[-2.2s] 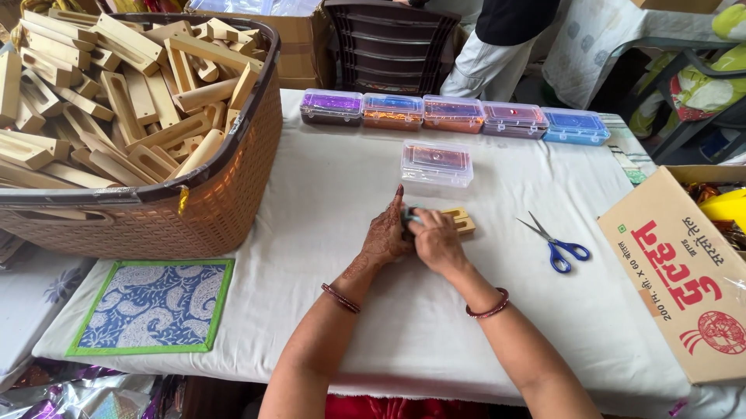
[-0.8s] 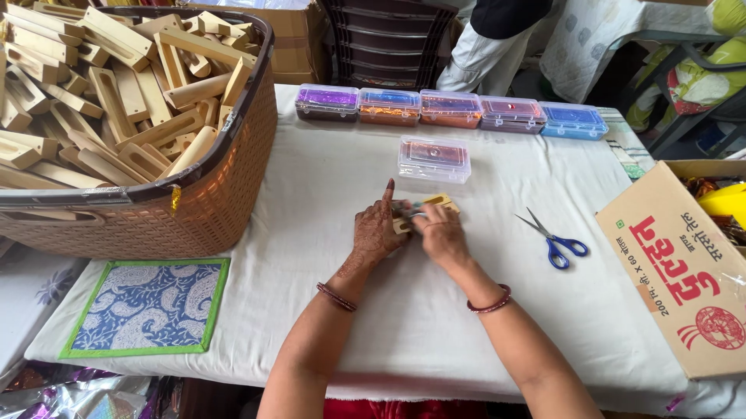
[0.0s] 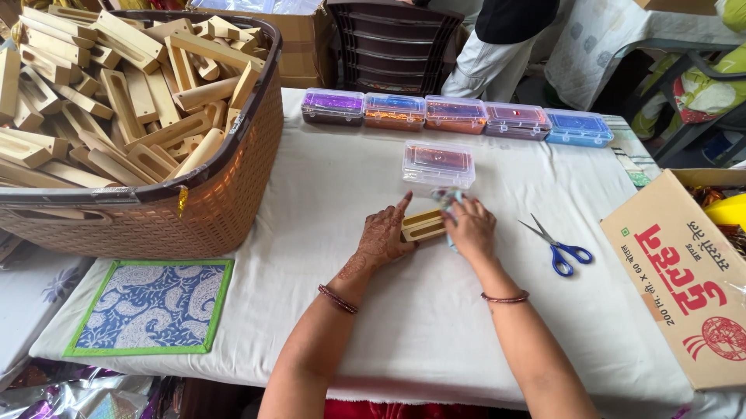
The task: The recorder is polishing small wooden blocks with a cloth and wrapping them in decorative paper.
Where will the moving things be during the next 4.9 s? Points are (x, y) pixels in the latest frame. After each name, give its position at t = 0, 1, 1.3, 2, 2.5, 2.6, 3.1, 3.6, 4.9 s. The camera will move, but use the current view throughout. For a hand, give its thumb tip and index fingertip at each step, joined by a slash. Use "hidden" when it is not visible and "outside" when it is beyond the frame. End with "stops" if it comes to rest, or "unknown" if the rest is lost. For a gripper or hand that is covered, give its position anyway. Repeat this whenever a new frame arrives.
light blue patterned cloth: (449, 204) (479, 177) (417, 205) (454, 196) (457, 204) (464, 197) (431, 211) (434, 205) (443, 203)
slotted wooden block: (423, 220) (449, 217) (431, 188) (431, 210) (426, 212) (429, 214) (419, 217) (419, 226) (427, 222)
slotted wooden block: (425, 229) (454, 226) (446, 191) (435, 221) (431, 224) (433, 224) (421, 225) (421, 233) (428, 231)
left hand: (414, 249)/(407, 191) (434, 221)/(448, 221) (416, 204)/(435, 209) (427, 234)/(419, 200) (418, 243)/(414, 201) (418, 234)/(420, 202) (422, 226)/(412, 215) (409, 241)/(397, 228) (418, 246)/(410, 192)
right hand: (444, 216)/(454, 202) (480, 197)/(489, 175) (408, 247)/(399, 224) (453, 205)/(458, 190) (460, 208)/(465, 196) (468, 202)/(472, 190) (429, 219)/(436, 204) (441, 216)/(448, 199) (444, 213)/(450, 204)

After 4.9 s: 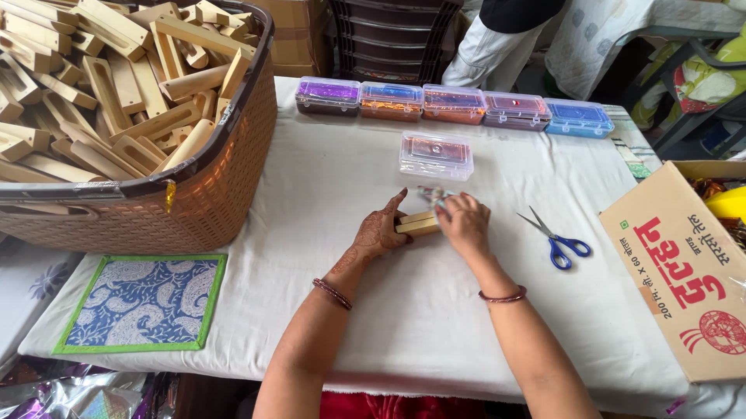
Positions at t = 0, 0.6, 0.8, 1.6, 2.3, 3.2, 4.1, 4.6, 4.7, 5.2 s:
light blue patterned cloth: (436, 199) (423, 207) (443, 198) (452, 195) (474, 182) (465, 195) (449, 189) (446, 195) (456, 191) (437, 208)
slotted wooden block: (420, 219) (405, 221) (423, 216) (428, 213) (441, 218) (431, 213) (424, 215) (423, 215) (427, 214) (415, 213)
slotted wooden block: (421, 228) (406, 229) (425, 225) (431, 223) (444, 226) (434, 221) (428, 225) (427, 223) (430, 223) (417, 222)
left hand: (410, 243)/(402, 188) (408, 240)/(404, 182) (414, 243)/(409, 187) (415, 240)/(409, 185) (430, 222)/(440, 216) (415, 239)/(409, 213) (417, 247)/(401, 185) (417, 244)/(397, 180) (418, 244)/(397, 178) (410, 236)/(408, 184)
right hand: (437, 209)/(443, 199) (414, 219)/(414, 202) (444, 205)/(450, 199) (455, 201)/(462, 198) (456, 207)/(470, 182) (464, 198)/(470, 187) (454, 201)/(459, 181) (448, 202)/(451, 189) (459, 199)/(462, 190) (439, 225)/(436, 201)

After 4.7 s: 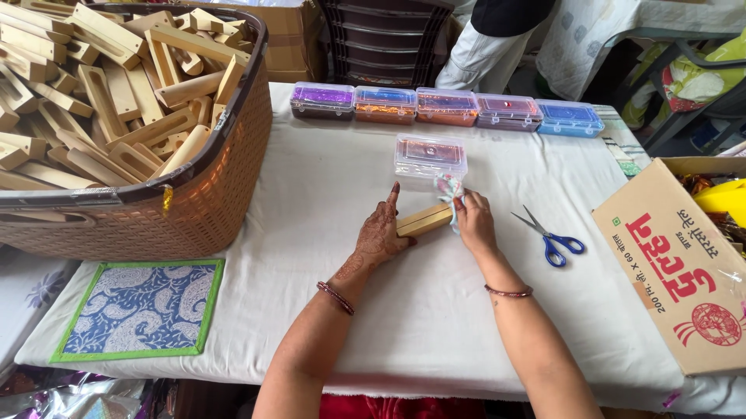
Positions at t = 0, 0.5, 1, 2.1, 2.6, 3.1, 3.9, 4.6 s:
light blue patterned cloth: (451, 193) (433, 210) (441, 193) (434, 191) (410, 196) (424, 201) (422, 188) (424, 195)
slotted wooden block: (423, 216) (411, 215) (422, 212) (417, 220) (417, 184) (413, 201) (410, 211) (412, 218)
slotted wooden block: (427, 225) (414, 224) (426, 218) (418, 233) (427, 252) stops
left hand: (415, 246)/(393, 181) (407, 239)/(404, 187) (416, 220)/(413, 204) (419, 217)/(426, 217) (400, 206)/(412, 196) (392, 203)/(407, 197) (399, 200)/(413, 211) (410, 209)/(416, 213)
right hand: (455, 201)/(457, 192) (435, 227)/(432, 203) (443, 211)/(443, 188) (438, 207)/(441, 182) (420, 225)/(412, 218) (416, 231)/(415, 218) (426, 218)/(416, 206) (428, 213)/(415, 201)

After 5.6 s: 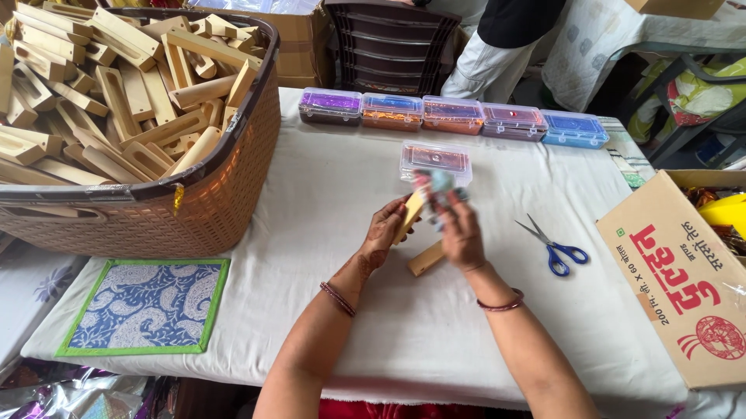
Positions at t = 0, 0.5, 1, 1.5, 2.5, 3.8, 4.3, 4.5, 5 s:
light blue patterned cloth: (437, 190) (454, 201) (429, 190) (468, 192) (395, 218) (445, 200) (416, 211) (449, 202) (415, 200)
slotted wooden block: (411, 212) (428, 217) (413, 223) (412, 219) (412, 219) (414, 218) (412, 232) (423, 222) (409, 221)
slotted wooden block: (432, 256) (432, 256) (432, 256) (445, 246) (400, 190) (420, 228) (413, 241) (427, 232) (409, 231)
left hand: (405, 206)/(411, 199) (424, 229)/(425, 217) (415, 213)/(418, 216) (446, 275)/(446, 241) (388, 202)/(400, 204) (408, 241)/(403, 208) (415, 255)/(399, 198) (406, 246)/(394, 187) (407, 243)/(394, 184)
right hand: (447, 219)/(438, 201) (466, 203)/(470, 180) (433, 218)/(424, 199) (477, 211)/(474, 186) (413, 238)/(397, 231) (457, 219)/(449, 199) (430, 224)/(423, 218) (453, 214)/(454, 202) (419, 227)/(419, 210)

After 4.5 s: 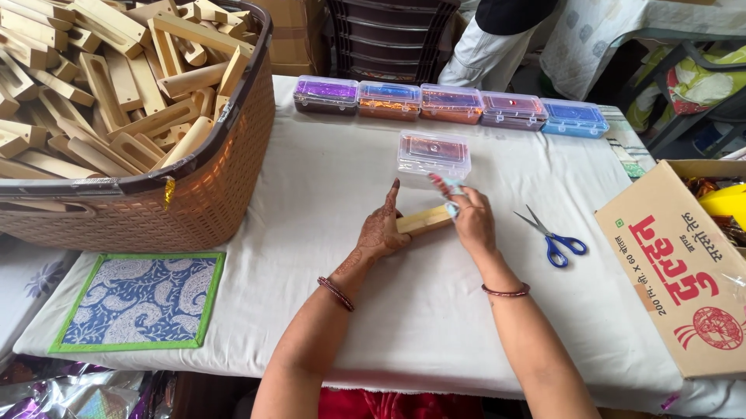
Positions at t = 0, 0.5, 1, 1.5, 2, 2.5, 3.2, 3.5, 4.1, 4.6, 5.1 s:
light blue patterned cloth: (449, 193) (414, 192) (471, 191) (432, 179) (439, 193) (479, 186) (456, 188) (412, 210) (447, 184) (442, 206) (431, 193)
slotted wooden block: (422, 216) (407, 216) (435, 205) (419, 228) (416, 195) (443, 204) (435, 208) (430, 184) (423, 212) (414, 204) (411, 245)
slotted wooden block: (425, 225) (408, 223) (440, 210) (423, 234) (421, 201) (446, 208) (439, 213) (439, 187) (426, 219) (419, 211) (417, 247)
left hand: (405, 239)/(392, 178) (406, 235)/(392, 175) (421, 218)/(420, 200) (415, 216)/(427, 214) (402, 202)/(414, 195) (430, 222)/(426, 200) (424, 230)/(426, 198) (401, 208)/(419, 200) (423, 229)/(420, 194) (410, 212)/(408, 192) (415, 223)/(424, 213)
right hand: (452, 206)/(453, 193) (418, 219)/(418, 202) (480, 189)/(483, 182) (432, 210)/(439, 184) (436, 218)/(440, 197) (480, 189)/(484, 175) (456, 200)/(459, 192) (424, 224)/(424, 205) (445, 201)/(453, 179) (437, 206)/(440, 197) (423, 218)/(427, 204)

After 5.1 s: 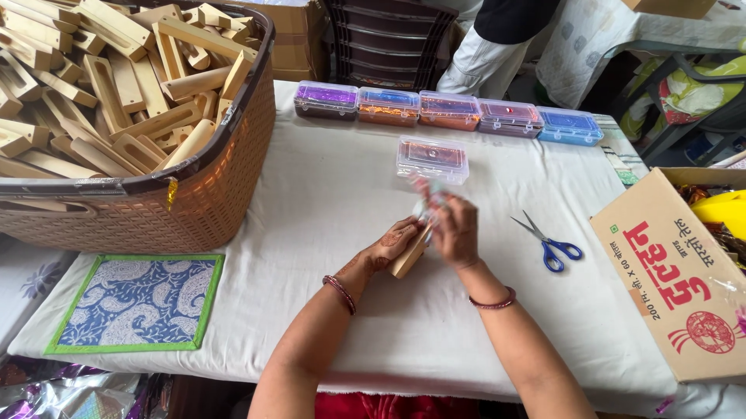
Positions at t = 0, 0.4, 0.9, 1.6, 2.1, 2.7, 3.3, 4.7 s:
light blue patterned cloth: (429, 200) (435, 193) (412, 201) (419, 207) (508, 199) (522, 213) (522, 213) hidden
slotted wooden block: (409, 248) (429, 213) (416, 215) (400, 218) (417, 221) (415, 224) (416, 223) (423, 220)
slotted wooden block: (415, 253) (433, 218) (419, 223) (401, 228) (419, 230) (416, 232) (417, 232) (423, 228)
yellow tape dispenser: (722, 212) (722, 212) (722, 212) (722, 212) (722, 212) outside stops
left hand: (413, 229)/(422, 220) (427, 231)/(426, 204) (406, 242)/(395, 216) (401, 243)/(396, 208) (401, 242)/(396, 222) (400, 244)/(395, 221) (400, 243)/(394, 221) (442, 250)/(426, 187)
right hand: (421, 224)/(425, 210) (452, 210)/(444, 188) (408, 231)/(410, 198) (413, 229)/(413, 213) (511, 189)/(550, 165) (694, 222)/(709, 219) (703, 212)/(702, 205) (501, 178)/(504, 173)

